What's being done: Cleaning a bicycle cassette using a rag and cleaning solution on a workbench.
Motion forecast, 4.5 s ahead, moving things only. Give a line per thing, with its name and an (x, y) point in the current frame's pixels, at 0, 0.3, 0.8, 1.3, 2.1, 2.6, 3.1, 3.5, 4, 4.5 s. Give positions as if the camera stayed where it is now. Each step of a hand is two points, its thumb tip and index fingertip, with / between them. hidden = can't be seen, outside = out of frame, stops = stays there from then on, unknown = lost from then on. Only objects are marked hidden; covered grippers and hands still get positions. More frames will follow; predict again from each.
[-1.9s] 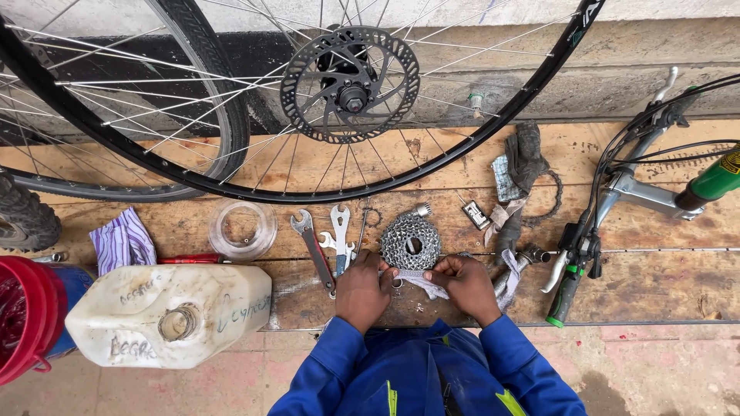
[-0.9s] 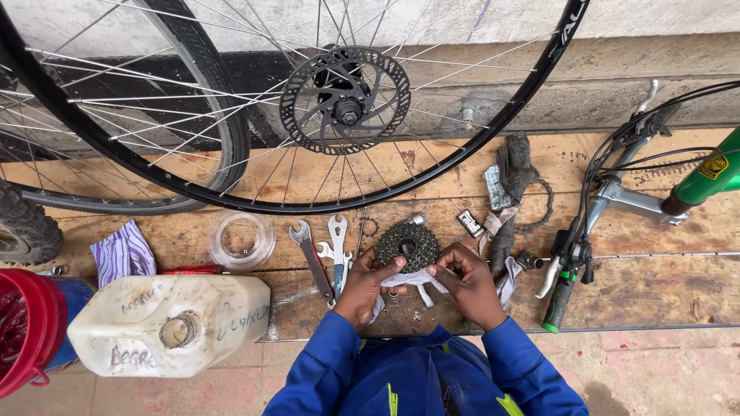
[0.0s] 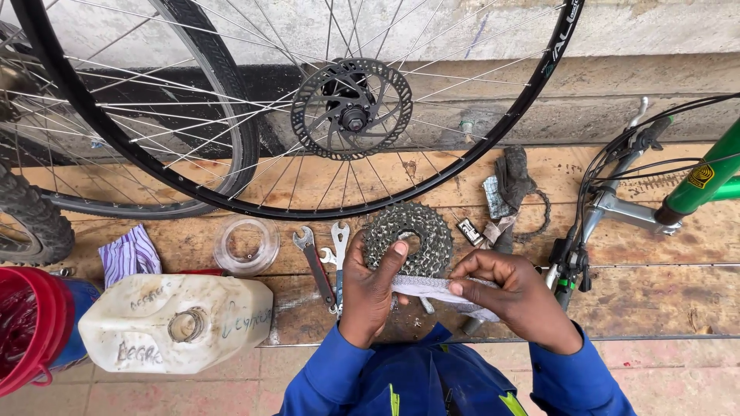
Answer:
silver bicycle cassette: (407, 242) (403, 236) (419, 241) (416, 246) (418, 256) (417, 252) (420, 260) (423, 272) (416, 272) (420, 277)
pale lilac rag strip: (431, 290) (416, 293) (439, 307) (424, 309) (440, 302) (437, 306) (441, 303) (449, 310) stops
left hand: (401, 246)/(377, 226) (397, 246)/(361, 218) (409, 249)/(374, 224) (403, 253)/(376, 232) (410, 261)/(383, 237) (409, 256)/(381, 233) (416, 264)/(383, 238) (417, 273)/(383, 243) (406, 275)/(379, 245) (412, 282)/(386, 247)
right hand: (453, 284)/(455, 290) (444, 297)/(452, 304) (431, 296)/(432, 305) (420, 297)/(427, 303) (456, 279)/(465, 280) (440, 288)/(452, 295) (451, 278)/(460, 279) (471, 283)/(481, 277) (463, 288)/(471, 292) (462, 276)/(473, 287)

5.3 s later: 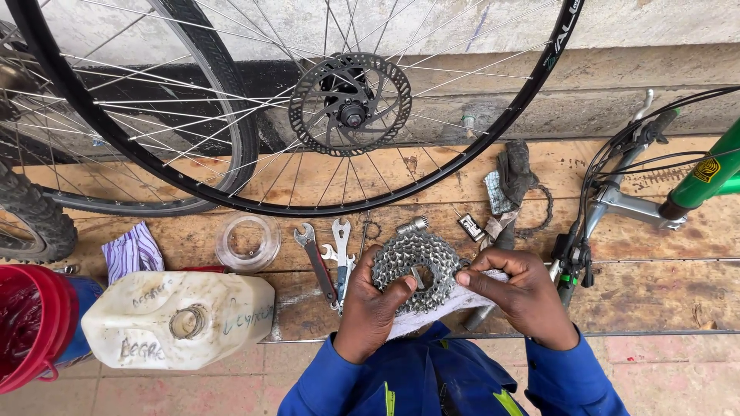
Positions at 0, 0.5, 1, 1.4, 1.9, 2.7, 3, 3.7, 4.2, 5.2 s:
silver bicycle cassette: (417, 273) (422, 272) (422, 242) (430, 269) (437, 281) (479, 239) (435, 262) (430, 291) (423, 286) (439, 242)
pale lilac rag strip: (449, 303) (457, 289) (457, 264) (471, 264) (473, 259) (441, 278) (482, 275) (470, 274) (462, 263) (483, 265)
left hand: (412, 276)/(384, 242) (415, 273)/(394, 236) (427, 239)/(388, 217) (443, 274)/(420, 231) (444, 277)/(439, 238) (409, 265)/(404, 267) (445, 264)/(417, 226) (448, 290)/(423, 241) (441, 282)/(429, 243) (437, 239)/(417, 225)
right hand: (459, 276)/(467, 290) (455, 255)/(463, 263) (466, 232)/(471, 247) (460, 227)/(470, 240) (455, 255)/(460, 247) (522, 233)/(527, 239) (474, 257)/(484, 261) (450, 257)/(458, 265) (444, 248)/(450, 259) (484, 235)/(490, 251)

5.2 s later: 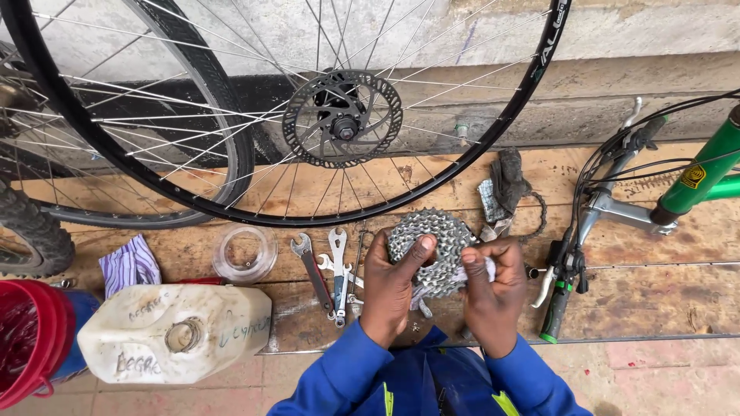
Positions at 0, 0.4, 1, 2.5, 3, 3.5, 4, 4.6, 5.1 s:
silver bicycle cassette: (431, 251) (419, 269) (417, 291) (405, 251) (428, 289) (419, 291) (452, 257) (438, 248) (415, 267)
pale lilac rag strip: (474, 273) (460, 269) (448, 270) (459, 267) (467, 272) (460, 263) (411, 274) (477, 280) (469, 250)
left hand: (428, 248)/(409, 234) (430, 253)/(401, 230) (428, 290)/(422, 248) (419, 251)/(376, 223) (435, 288)/(414, 238) (429, 278)/(420, 244) (406, 257)/(384, 281) (438, 260)/(406, 230) (426, 258)/(380, 225)
right hand: (474, 243)/(481, 259) (456, 240)/(466, 252) (436, 243)/(443, 250) (444, 255)/(455, 275) (446, 251)/(457, 259) (444, 258)/(445, 269) (490, 233)/(482, 235) (487, 237)/(468, 241) (451, 246)/(477, 277)

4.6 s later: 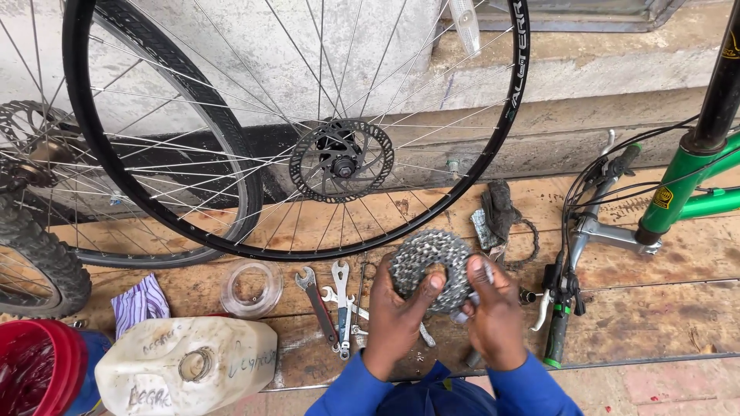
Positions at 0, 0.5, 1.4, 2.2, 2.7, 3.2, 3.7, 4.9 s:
silver bicycle cassette: (434, 270) (414, 291) (431, 298) (484, 247) (446, 264) (415, 275) (401, 270) (423, 297)
pale lilac rag strip: (472, 300) (463, 271) (464, 279) (468, 297) (469, 295) (437, 305) (432, 293) (460, 286)
left hand: (432, 280)/(403, 256) (423, 280)/(380, 254) (417, 272)/(415, 264) (443, 305)/(425, 308) (465, 281)/(410, 248) (418, 281)/(390, 258) (393, 267)/(377, 251) (417, 290)/(391, 262)
right hand: (478, 258)/(461, 264) (445, 268)/(472, 297) (448, 270)/(437, 271) (518, 242)/(517, 239) (488, 253)/(483, 276) (455, 280)/(464, 290) (452, 268)/(462, 276) (451, 270)/(469, 285)

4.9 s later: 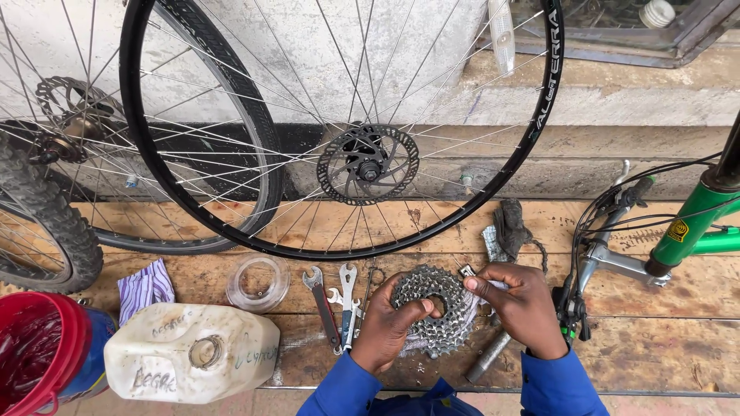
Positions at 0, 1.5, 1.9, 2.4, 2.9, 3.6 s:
silver bicycle cassette: (432, 307) (439, 296) (459, 271) (426, 278) (406, 274) (412, 296)
pale lilac rag strip: (473, 299) (457, 338) (453, 320) (446, 320) (446, 301) (460, 284)
left hand: (428, 299)/(402, 269) (417, 293)/(392, 307) (438, 309)/(428, 295) (420, 275)/(382, 267) (402, 274)/(386, 268) (413, 290)/(379, 268)
right hand: (465, 283)/(481, 299) (469, 280)/(456, 275) (491, 271)/(486, 272) (459, 284)/(463, 305) (462, 282)/(472, 299) (466, 263)/(484, 286)

